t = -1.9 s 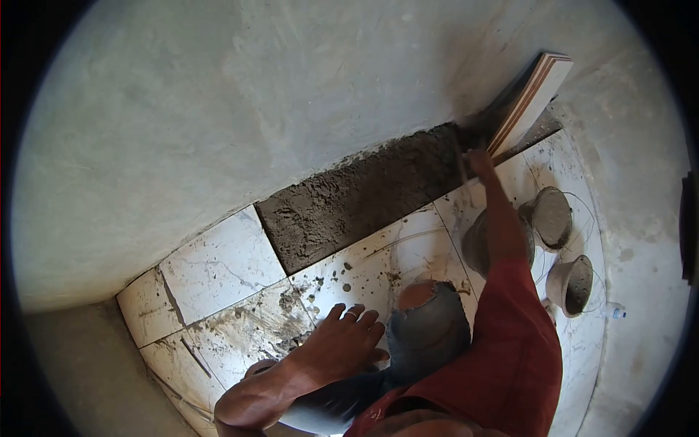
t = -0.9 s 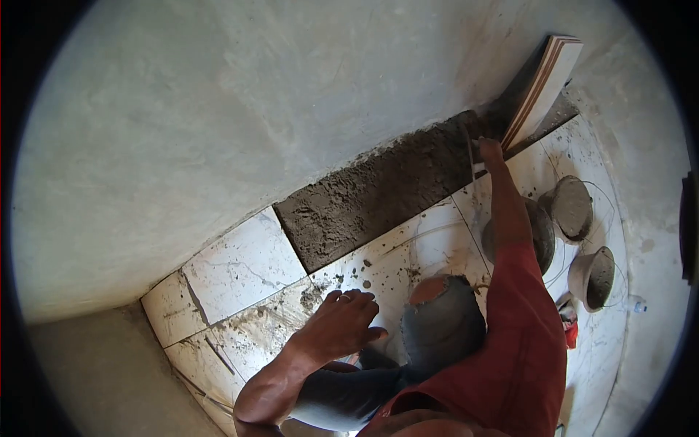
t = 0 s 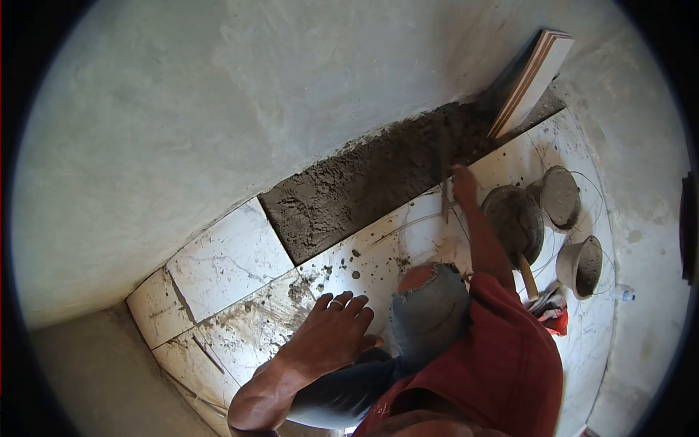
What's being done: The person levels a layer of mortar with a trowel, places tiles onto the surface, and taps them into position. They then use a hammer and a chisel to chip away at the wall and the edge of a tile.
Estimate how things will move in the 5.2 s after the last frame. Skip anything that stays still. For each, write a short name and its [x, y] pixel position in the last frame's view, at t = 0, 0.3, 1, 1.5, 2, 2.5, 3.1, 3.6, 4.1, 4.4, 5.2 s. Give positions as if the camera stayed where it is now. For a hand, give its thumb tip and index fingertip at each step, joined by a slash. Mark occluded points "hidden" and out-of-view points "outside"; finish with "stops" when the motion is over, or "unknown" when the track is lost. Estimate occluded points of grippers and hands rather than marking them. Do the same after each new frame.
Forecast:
long rectangular trowel: [444, 175] [415, 179] [396, 219] [402, 207] [341, 212] [387, 203] [438, 175] [441, 173] [377, 204] [315, 210] [434, 185]
left hand: [376, 339]/[366, 315] [389, 348]/[378, 322] [385, 347]/[374, 320] [383, 345]/[371, 323] [390, 347]/[375, 320] [389, 348]/[378, 324] [393, 340]/[382, 316] [391, 346]/[378, 321] [391, 348]/[380, 326] [384, 352]/[372, 332] [394, 347]/[383, 326]
right hand: [453, 164]/[452, 164] [425, 168]/[426, 170] [402, 206]/[399, 209] [406, 194]/[405, 198] [340, 199]/[344, 201] [388, 186]/[389, 189] [442, 158]/[442, 160] [447, 164]/[448, 169] [379, 199]/[384, 195] [314, 211]/[316, 204] [431, 176]/[433, 168]

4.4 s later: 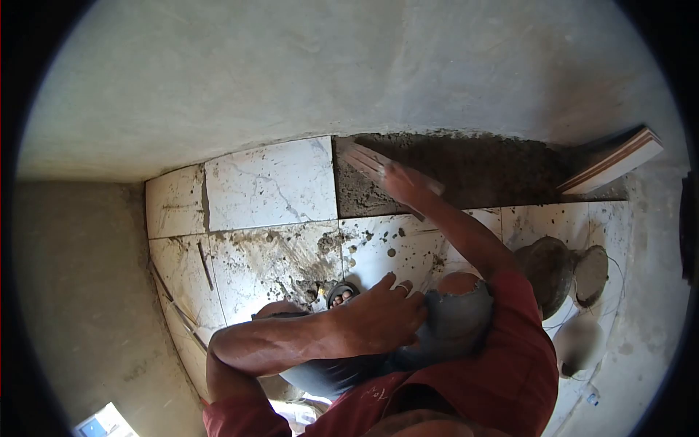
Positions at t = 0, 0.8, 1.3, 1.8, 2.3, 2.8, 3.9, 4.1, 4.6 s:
long rectangular trowel: [384, 175] [500, 206] [499, 236] stops
white marble-pattern tile: [604, 156] [604, 156] [604, 156] [604, 156] [604, 156] [604, 156] [615, 144] [604, 140] [578, 141]
stack of white tiles: [612, 163] [612, 163] [612, 163] [612, 163] [614, 164] [616, 165] [624, 179] [622, 177] [617, 170]
left hand: [414, 338]/[410, 313] [423, 336]/[420, 312] [426, 333]/[422, 312] [428, 281]/[408, 265] [425, 259]/[405, 246] [598, 174]/[591, 162] [639, 148]/[639, 139] [620, 151]/[623, 138] [586, 162]/[586, 145]
right hand: [385, 175]/[389, 169] [502, 197]/[506, 191] [500, 226]/[504, 218] [638, 159]/[649, 152] [649, 141]/[657, 136] [651, 144]/[658, 141] [658, 169]/[666, 168] [656, 164]/[665, 161] [651, 146]/[659, 142]

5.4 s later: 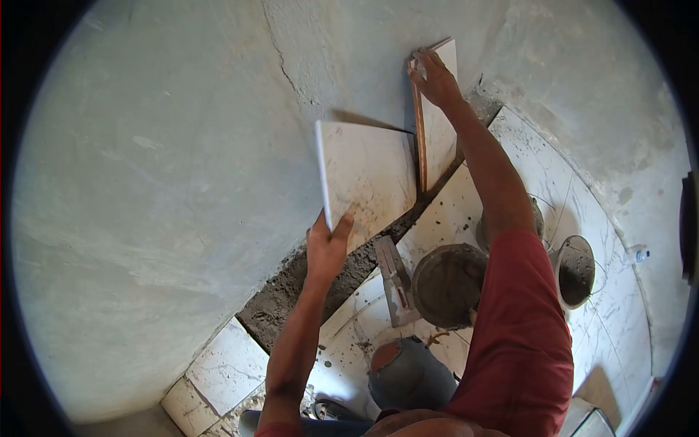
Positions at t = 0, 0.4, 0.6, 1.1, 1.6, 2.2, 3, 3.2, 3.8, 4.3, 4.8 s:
white marble-pattern tile: [368, 178] [348, 229] [350, 232] [370, 236] [391, 247] [385, 174] [249, 313] [267, 310] [306, 314] [314, 290] [310, 289]
left hand: [351, 216]/[346, 206] [331, 298]/[327, 287] [335, 308]/[331, 298] [350, 328]/[344, 316] [340, 347]/[333, 332] [286, 354]/[273, 333] [247, 382]/[246, 369] [258, 377]/[258, 366] [291, 359]/[293, 349] [301, 330]/[302, 323] [299, 325]/[302, 315]
right hand: [412, 68]/[418, 51] [411, 70]/[414, 52] [390, 91]/[403, 62] [375, 241]/[391, 238] [366, 277]/[344, 273] [353, 216]/[325, 216] [267, 306]/[252, 277] [349, 303]/[356, 274] [353, 301]/[347, 293] [355, 279]/[352, 267] [346, 281]/[343, 271]

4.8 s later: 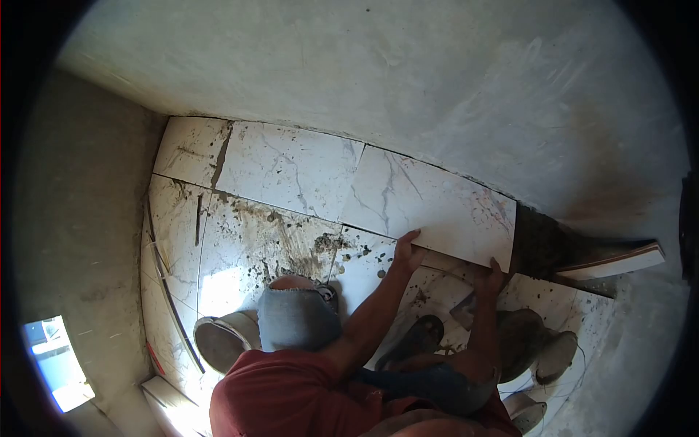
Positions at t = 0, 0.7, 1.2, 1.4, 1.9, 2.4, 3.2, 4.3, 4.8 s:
white marble-pattern tile: [430, 206] [434, 210] [432, 209] [434, 210] [433, 209] [433, 210] [429, 214] [428, 226] [427, 216]
left hand: [416, 228]/[426, 224] [412, 236]/[417, 243] [411, 237]/[415, 244] [412, 238]/[416, 246] [413, 240]/[416, 250] [398, 228]/[402, 236] [363, 212]/[346, 211] [519, 348]/[516, 346] [218, 259]/[220, 252]
right hand: [491, 257]/[493, 246] [486, 255]/[486, 251] [484, 257]/[479, 258] [485, 261]/[480, 261] [484, 262]/[480, 262] [486, 263]/[483, 267] [493, 260]/[500, 255] [444, 358]/[445, 352] [489, 259]/[497, 251]

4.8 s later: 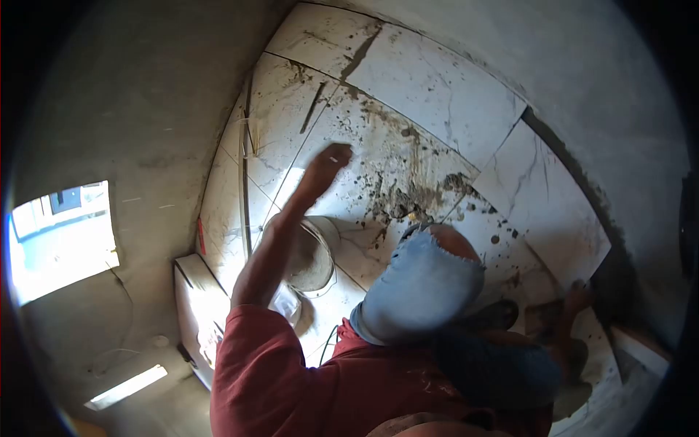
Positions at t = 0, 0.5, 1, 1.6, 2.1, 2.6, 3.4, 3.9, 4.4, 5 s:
thin metal chisel: [313, 107] [313, 107] [313, 107] [316, 98] [314, 108] [401, 104] [438, 176] [391, 157] [437, 125] [330, 212]
left hand: [348, 154]/[350, 146] [493, 188]/[487, 170] [492, 191]/[480, 171] [318, 111]/[310, 101] [320, 112]/[313, 113] [397, 107]/[399, 110] [430, 186]/[422, 192] [390, 166]/[387, 170] [430, 137]/[428, 138] [337, 218]/[338, 221]
right hand: [578, 277]/[588, 274] [573, 284]/[590, 285] [580, 282]/[583, 283] [518, 343]/[524, 339] [444, 369]/[448, 368] [454, 372]/[444, 357] [451, 305]/[442, 303] [473, 383]/[462, 381] [529, 408]/[530, 397] [475, 296]/[492, 277]

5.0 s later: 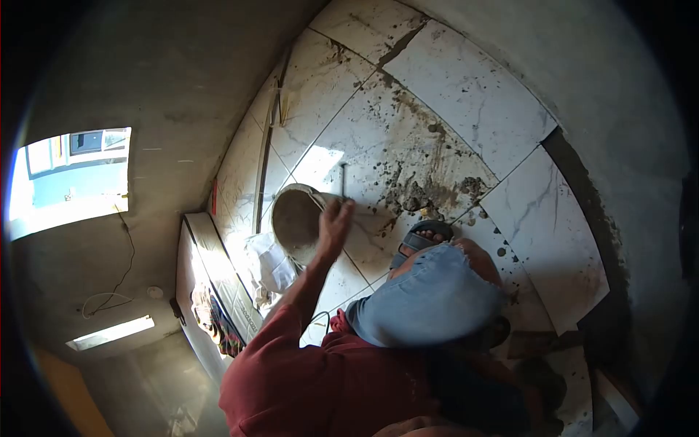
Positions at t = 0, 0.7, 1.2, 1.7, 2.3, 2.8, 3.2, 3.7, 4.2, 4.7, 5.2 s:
thin metal chisel: [343, 190] [260, 213] [234, 182] [213, 156] [556, 256] [564, 330] [519, 334] [538, 371] [538, 363] [544, 362] [568, 329]
empty cement-stained bucket: [303, 224] [313, 226] [283, 192] [270, 179] hidden hidden hidden hidden hidden hidden hidden
red and grey rag: [428, 423] [428, 423] [428, 423] [428, 423] [428, 423] [428, 423] [428, 423] [428, 423] [410, 436] [384, 421] [388, 415]
hammer: hidden hidden hidden hidden hidden hidden hidden hidden outside outside [445, 409]
left hand: [349, 198]/[349, 201] [266, 217]/[272, 215] [254, 157]/[257, 154] [222, 157]/[220, 153] [527, 226]/[532, 222] [551, 292]/[550, 287] [504, 310]/[502, 304] [528, 332]/[525, 326] [526, 331]/[523, 321] [531, 330]/[529, 325] [554, 311]/[547, 307]
right hand: [469, 299]/[491, 284] [635, 320]/[643, 308] [531, 221]/[535, 205] [541, 233]/[548, 218] [468, 366]/[476, 367] [412, 358]/[424, 375] [412, 369]/[426, 377] [428, 409]/[430, 422] [398, 434]/outside [405, 421]/[403, 431] [422, 396]/[437, 403]

